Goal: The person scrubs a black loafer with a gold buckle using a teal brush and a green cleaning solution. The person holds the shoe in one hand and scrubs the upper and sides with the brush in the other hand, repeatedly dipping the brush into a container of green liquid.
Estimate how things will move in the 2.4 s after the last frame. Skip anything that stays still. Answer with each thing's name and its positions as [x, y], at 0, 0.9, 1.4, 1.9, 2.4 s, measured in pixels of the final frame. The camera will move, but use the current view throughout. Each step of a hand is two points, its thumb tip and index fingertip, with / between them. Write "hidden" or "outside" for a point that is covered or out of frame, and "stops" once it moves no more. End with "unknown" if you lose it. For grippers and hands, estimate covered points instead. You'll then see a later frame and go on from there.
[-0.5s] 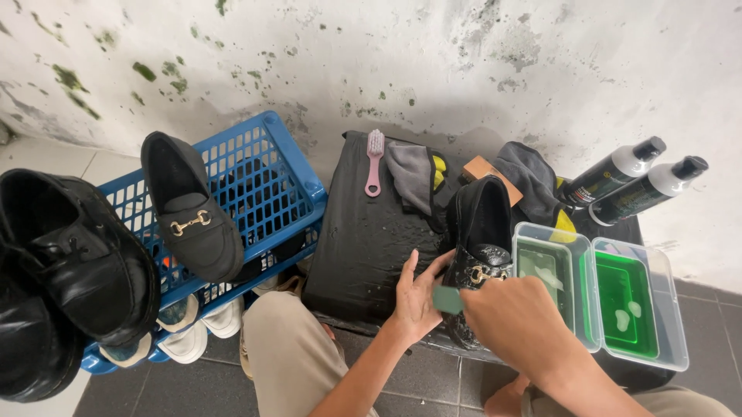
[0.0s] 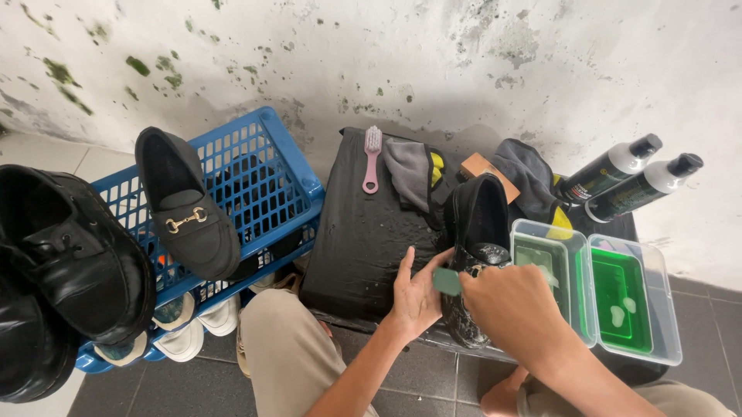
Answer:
teal scrubbing brush: [450, 283] [499, 331] [504, 308] [496, 319] [490, 332]
left hand: [411, 248]/[459, 248] [462, 293]/[450, 247] [458, 288]/[458, 254] stops
right hand: [484, 287]/[486, 300] [498, 364]/[505, 347] [506, 341]/[519, 320] [495, 355]/[506, 335] [476, 366]/[478, 352]

